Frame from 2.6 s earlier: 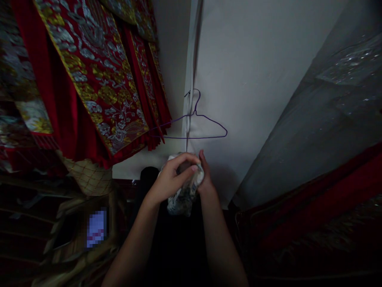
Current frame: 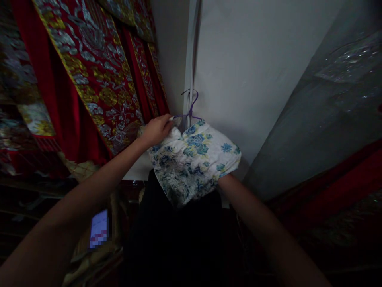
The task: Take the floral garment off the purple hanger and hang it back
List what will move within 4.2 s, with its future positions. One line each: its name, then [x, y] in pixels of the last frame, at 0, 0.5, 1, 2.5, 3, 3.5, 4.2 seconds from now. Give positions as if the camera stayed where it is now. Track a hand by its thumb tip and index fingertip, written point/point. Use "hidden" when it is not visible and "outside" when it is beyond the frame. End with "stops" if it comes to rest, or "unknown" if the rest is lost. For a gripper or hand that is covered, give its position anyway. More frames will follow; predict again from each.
white floral garment: [190, 161] [190, 159] [194, 172] [178, 155] [184, 164] [181, 163] [184, 159]
purple wire hanger: [190, 125] [192, 121] [175, 129] [188, 112] [187, 126] [183, 125] [183, 125]
left hand: [172, 123]/[172, 123] [154, 126]/[154, 125] [180, 136]/[190, 137] unknown

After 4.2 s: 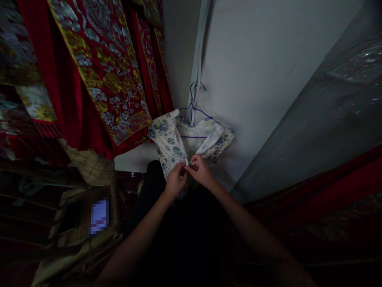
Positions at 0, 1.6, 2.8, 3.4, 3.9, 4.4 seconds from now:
white floral garment: [186, 153] [187, 149] [190, 151] [184, 169] [179, 175] [185, 179]
left hand: [187, 171]/[189, 166] [192, 169]/[186, 148] unknown
right hand: [186, 168]/[190, 163] [195, 117]/[193, 120] [198, 148]/[196, 154] [182, 161]/[183, 166] [186, 144]/[175, 152] [188, 168]/[188, 167]

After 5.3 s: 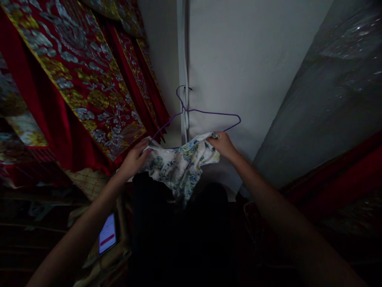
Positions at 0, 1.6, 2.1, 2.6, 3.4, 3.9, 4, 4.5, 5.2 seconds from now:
white floral garment: [181, 165] [193, 158] [194, 159] [188, 158] [175, 205] [183, 156] [186, 153] [187, 164] [178, 162]
purple wire hanger: [188, 125] [188, 117] [182, 121] [182, 121] [164, 147] [203, 119] [204, 116] [186, 127] [189, 117]
left hand: [153, 149]/[155, 150] [162, 128]/[159, 132] [163, 118]/[163, 126] [154, 123]/[154, 125] [179, 128]/[186, 141] [153, 140]/[166, 147] [151, 145]/[167, 155] [170, 172]/[169, 169] [173, 188]/[156, 177]
right hand: [206, 138]/[210, 143] [242, 113]/[242, 120] unknown

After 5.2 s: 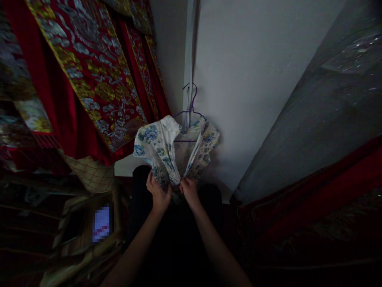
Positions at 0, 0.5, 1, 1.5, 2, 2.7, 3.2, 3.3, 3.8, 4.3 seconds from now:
white floral garment: [176, 159] [183, 159] [185, 156] [184, 155] [190, 158] [190, 155] [188, 155] stops
left hand: [170, 184]/[154, 172] [177, 189]/[179, 189] [180, 179]/[180, 181] [184, 182]/[185, 183] [188, 144]/[189, 142] [190, 146]/[190, 148] [192, 150]/[192, 152] [192, 156]/[193, 158] [187, 126]/[190, 126] [162, 105]/[163, 110]
right hand: [181, 178]/[181, 187] [176, 180]/[175, 189] [186, 125]/[183, 131] [193, 128]/[190, 133] [190, 138]/[187, 147] [191, 144]/[191, 153] [195, 116]/[194, 126] [228, 82]/[223, 101] [189, 127]/[189, 134] [189, 144]/[188, 152]

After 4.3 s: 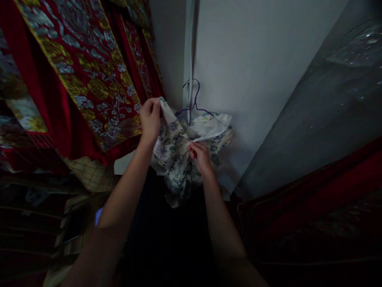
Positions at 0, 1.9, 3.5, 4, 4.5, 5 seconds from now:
white floral garment: [186, 151] [195, 200] [185, 162] [192, 158] [187, 156] [199, 147]
purple wire hanger: [194, 117] [194, 117] [194, 122] [189, 120] [189, 118] [207, 96]
right hand: [189, 141]/[188, 149] [188, 200]/[188, 200] [233, 149]/[256, 114] [230, 133]/[227, 142] [228, 125]/[219, 135] [243, 131]/[230, 135]

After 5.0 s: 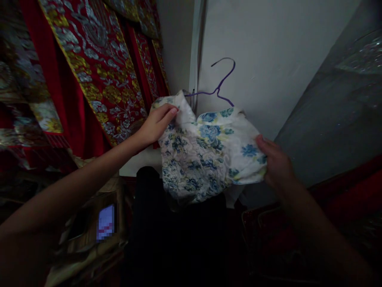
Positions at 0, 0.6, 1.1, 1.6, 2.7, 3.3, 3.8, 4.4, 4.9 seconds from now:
white floral garment: [203, 151] [153, 178] [186, 158] [191, 158] [195, 157] [193, 155] [192, 156] [193, 154] [189, 159]
purple wire hanger: [212, 104] [152, 154] [179, 119] [190, 125] stops
left hand: [175, 108]/[180, 113] [143, 110]/[164, 153] [159, 124]/[160, 112] [192, 159]/[191, 150] [196, 173]/[196, 172] [192, 172]/[192, 171] [191, 168]/[190, 176] [197, 123]/[197, 130] [191, 130]/[191, 137]
right hand: [247, 137]/[234, 141] [203, 156]/[199, 143] [222, 116]/[219, 122] [240, 127]/[233, 133] [193, 174]/[191, 170] [191, 175]/[191, 174] [191, 177]/[192, 175] [199, 175]/[202, 175] [193, 125]/[193, 131]

